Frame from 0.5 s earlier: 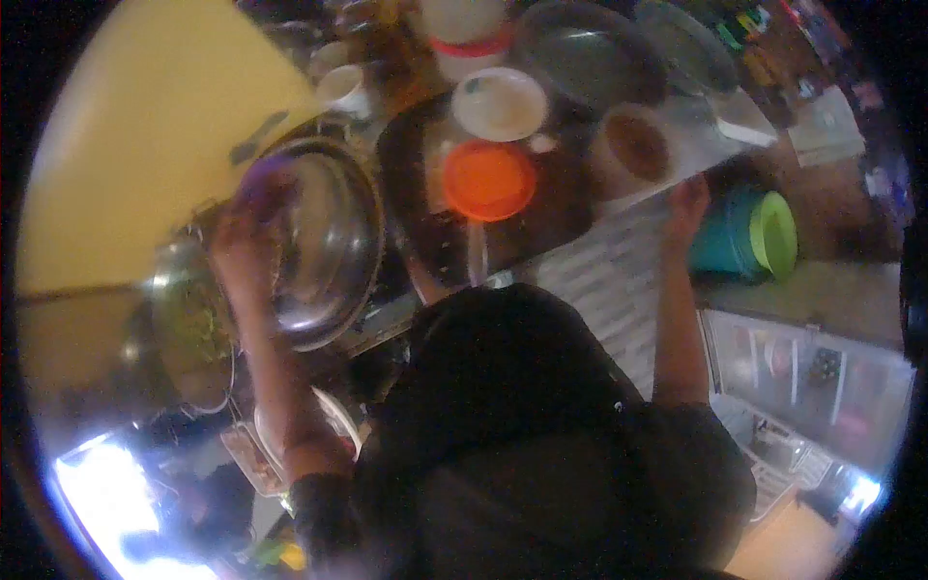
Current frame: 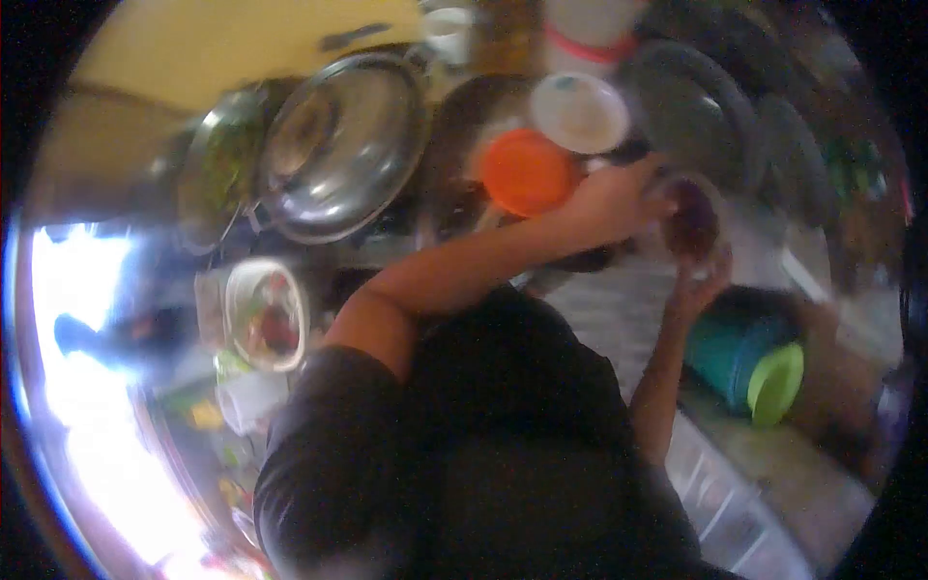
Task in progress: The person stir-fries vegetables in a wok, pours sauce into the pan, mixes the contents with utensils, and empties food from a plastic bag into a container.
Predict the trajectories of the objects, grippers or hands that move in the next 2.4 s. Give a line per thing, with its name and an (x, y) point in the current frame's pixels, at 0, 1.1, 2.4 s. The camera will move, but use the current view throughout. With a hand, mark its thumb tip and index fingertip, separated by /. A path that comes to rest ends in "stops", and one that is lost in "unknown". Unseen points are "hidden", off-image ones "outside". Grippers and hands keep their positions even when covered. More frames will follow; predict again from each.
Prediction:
left hand: (658, 203)/(658, 180) (200, 256)/(198, 253) (342, 339)/(332, 336)
right hand: (685, 252)/(721, 245) (237, 215)/(230, 203) (226, 193)/(221, 184)

